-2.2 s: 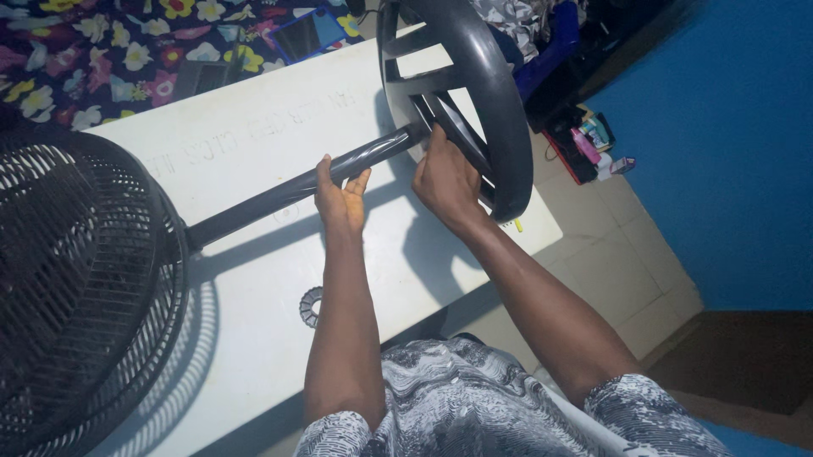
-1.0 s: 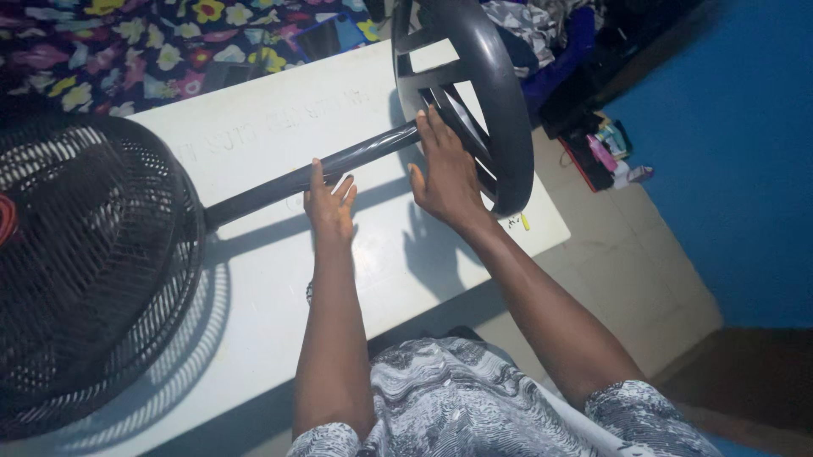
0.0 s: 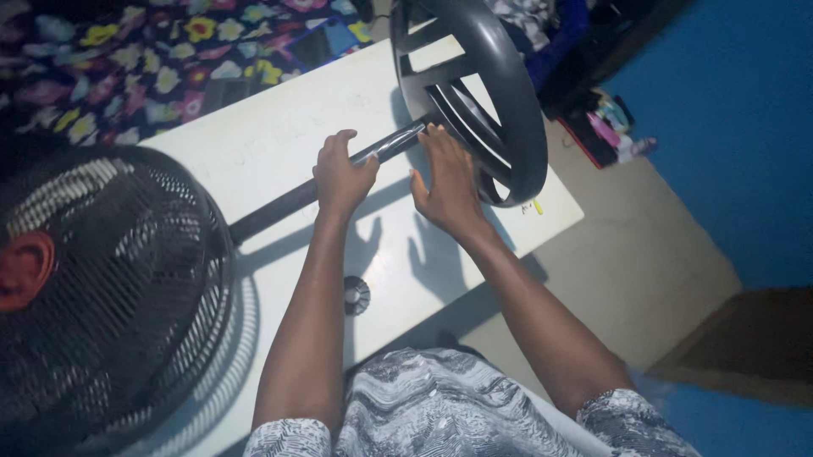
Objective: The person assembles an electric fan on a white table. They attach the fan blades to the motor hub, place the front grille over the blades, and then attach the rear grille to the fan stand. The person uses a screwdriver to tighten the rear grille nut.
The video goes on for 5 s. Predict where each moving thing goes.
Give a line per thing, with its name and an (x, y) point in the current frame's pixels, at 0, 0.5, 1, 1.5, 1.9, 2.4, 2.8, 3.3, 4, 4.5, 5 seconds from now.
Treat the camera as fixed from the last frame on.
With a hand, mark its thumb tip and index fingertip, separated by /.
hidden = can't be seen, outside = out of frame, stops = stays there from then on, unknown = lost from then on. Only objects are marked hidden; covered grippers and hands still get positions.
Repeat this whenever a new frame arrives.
round black slotted fan base: (467, 94) (473, 95) (477, 99) (480, 111) (481, 113) (481, 113) (480, 111) (481, 111) (479, 109) (478, 110) (484, 118)
left hand: (374, 158)/(353, 132) (387, 166)/(376, 138) (385, 161)/(377, 145) (388, 154)/(384, 148) (382, 160)/(386, 157) (382, 152)/(386, 148) (383, 161)/(387, 155) (383, 162)/(388, 157) (400, 164)/(386, 152) (392, 171)/(375, 151) (367, 183)/(340, 143)
right hand: (416, 174)/(425, 133) (415, 147)/(440, 101) (434, 132)/(443, 111) (431, 124)/(446, 111) (434, 122)/(446, 118) (433, 115)/(445, 114) (434, 122)/(446, 114) (434, 122)/(445, 116) (430, 135)/(442, 103) (419, 162)/(422, 113) (398, 184)/(403, 139)

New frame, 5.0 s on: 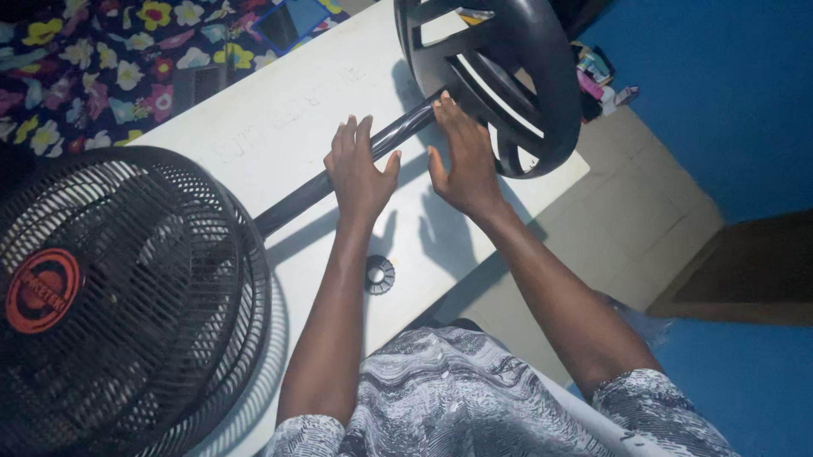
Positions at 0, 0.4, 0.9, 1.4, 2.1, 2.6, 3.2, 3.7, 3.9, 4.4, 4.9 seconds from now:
black ribbed plastic locking nut: (377, 274) (377, 274) (372, 271) (370, 277) (377, 238) (385, 237) (370, 230) (362, 234) (373, 235) (418, 229) (500, 216)
left hand: (397, 158)/(366, 118) (354, 195)/(333, 163) (328, 244)/(325, 222) (330, 275)/(325, 254) (372, 274)/(360, 261) (379, 267)/(390, 248) (340, 262)/(351, 240) (316, 267)/(352, 254) (323, 265)/(361, 251) (381, 253)/(410, 243) (495, 241)/(506, 229)
right hand: (434, 153)/(439, 105) (394, 203)/(395, 175) (361, 296)/(364, 261) (374, 303)/(365, 270) (392, 285)/(393, 227) (406, 302)/(410, 229) (372, 310)/(377, 241) (347, 318)/(365, 242) (355, 315)/(376, 241) (411, 300)/(443, 234) (533, 278)/(568, 215)

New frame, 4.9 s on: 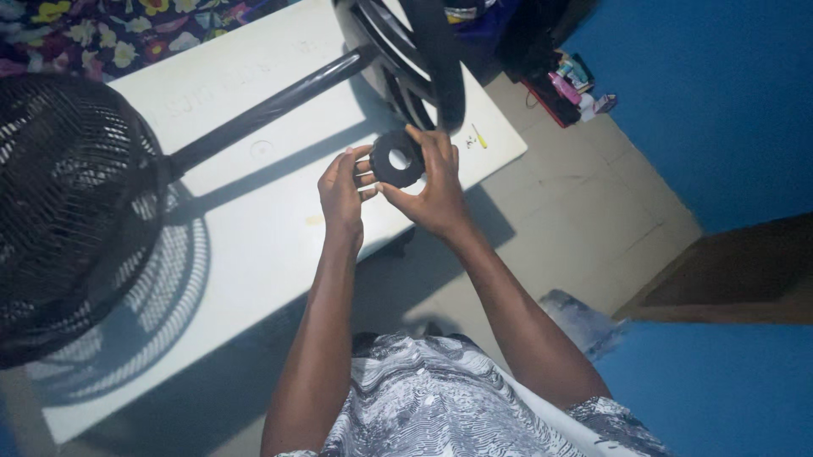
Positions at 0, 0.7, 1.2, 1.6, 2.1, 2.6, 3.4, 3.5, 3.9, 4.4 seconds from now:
black ribbed plastic locking nut: (398, 159) (513, 99) (507, 33) outside outside outside (559, 21) (564, 14) outside outside
left hand: (349, 151)/(371, 149) (423, 92)/(428, 89) (419, 9)/outside outside outside (495, 28)/outside (534, 56)/(507, 31) (539, 49)/(513, 25) (563, 35)/(544, 16) (560, 13)/outside
right hand: (383, 190)/(410, 125) (492, 127)/(529, 70) (488, 59)/(521, 5) (477, 24)/outside (500, 12)/outside (526, 24)/outside (558, 48)/outside (564, 41)/outside (574, 17)/outside (563, 5)/outside

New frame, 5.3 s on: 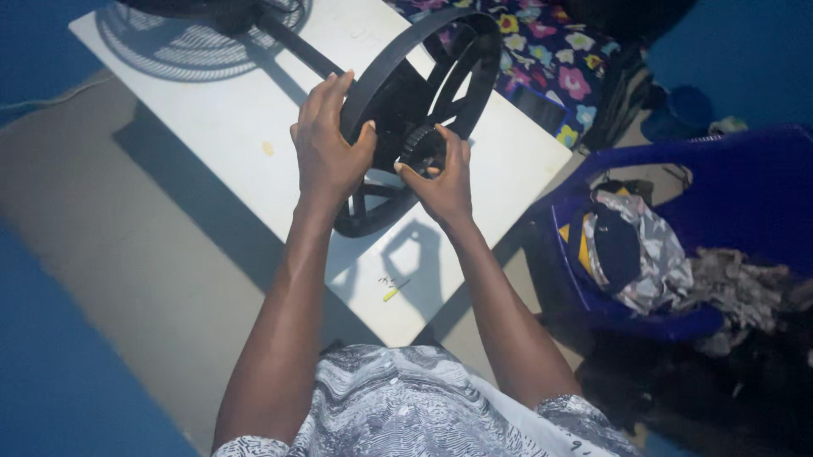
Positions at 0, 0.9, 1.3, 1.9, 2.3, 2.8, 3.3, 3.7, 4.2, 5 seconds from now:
black ribbed plastic locking nut: (423, 150) (416, 129) (412, 132) (410, 131) (414, 131) (418, 130) (424, 129) (474, 148) (463, 181) (446, 175)
left hand: (370, 129)/(347, 73) (365, 132)/(362, 82) (360, 133)/(355, 84) (366, 139)/(368, 70) (375, 140)/(374, 69) (380, 141)/(375, 69) (384, 139)/(376, 67) (410, 137)/(412, 92) (431, 174)/(439, 152) (416, 173)/(428, 169)
right hand: (398, 168)/(437, 125) (407, 145)/(428, 117) (398, 146)/(421, 120) (397, 144)/(419, 115) (395, 141)/(422, 121) (399, 136)/(419, 127) (411, 137)/(426, 121) (511, 136)/(454, 136) (497, 162)/(447, 171) (427, 206)/(457, 136)

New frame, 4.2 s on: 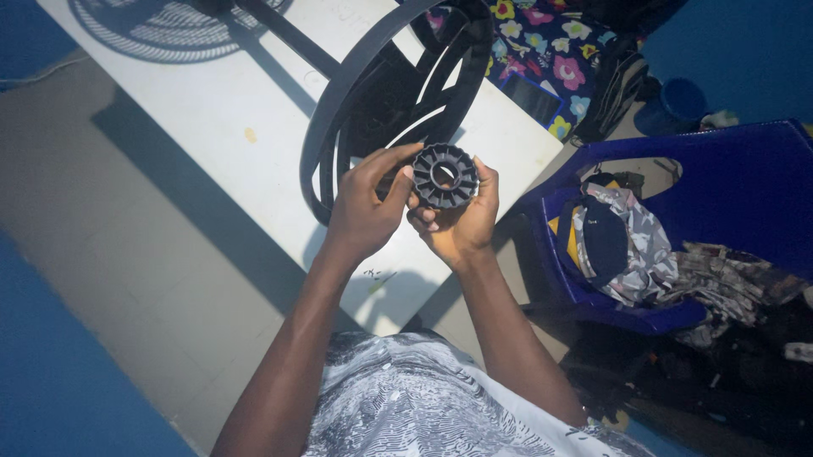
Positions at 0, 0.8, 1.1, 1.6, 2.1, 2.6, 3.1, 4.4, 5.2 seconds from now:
black ribbed plastic locking nut: (445, 176) (427, 169) (427, 167) (440, 162) (436, 116) (404, 121) stops
round black slotted fan base: (395, 107) (395, 107) (395, 107) (395, 107) (411, 104) (410, 100) stops
left hand: (410, 169)/(419, 145) (396, 166)/(410, 162) (398, 162)/(409, 154) (383, 132)/(384, 104) (366, 116)/(353, 44) (340, 134)/(354, 46) (351, 125)/(353, 43) (350, 125)/(355, 43) (357, 124)/(354, 42)
right hand: (481, 157)/(428, 166) (407, 202)/(438, 129) (407, 197)/(440, 132) (479, 153)/(429, 150) (422, 131)/(441, 109) (384, 132)/(411, 107) (392, 132)/(412, 107) (388, 130)/(405, 112) (397, 124)/(390, 120)

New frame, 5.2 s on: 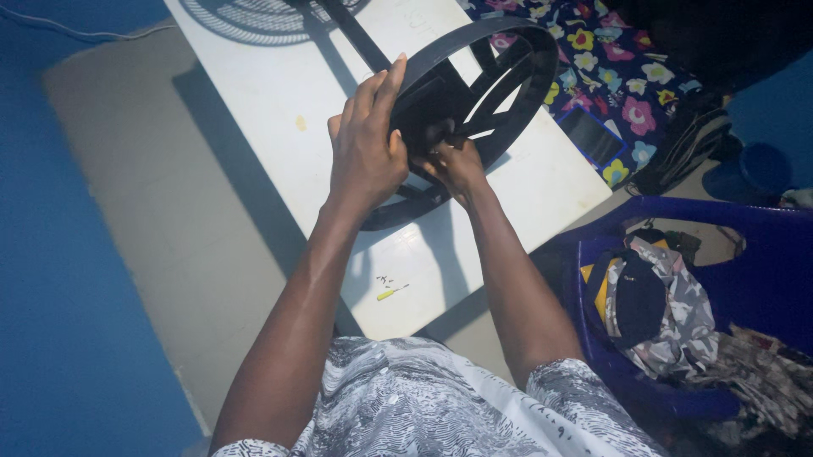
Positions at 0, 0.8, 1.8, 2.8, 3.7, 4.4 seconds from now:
right hand: (436, 141)/(431, 136) (421, 153)/(448, 131) (433, 132)/(433, 131) (422, 153)/(453, 127) (420, 155)/(449, 125) (431, 146)/(456, 131)

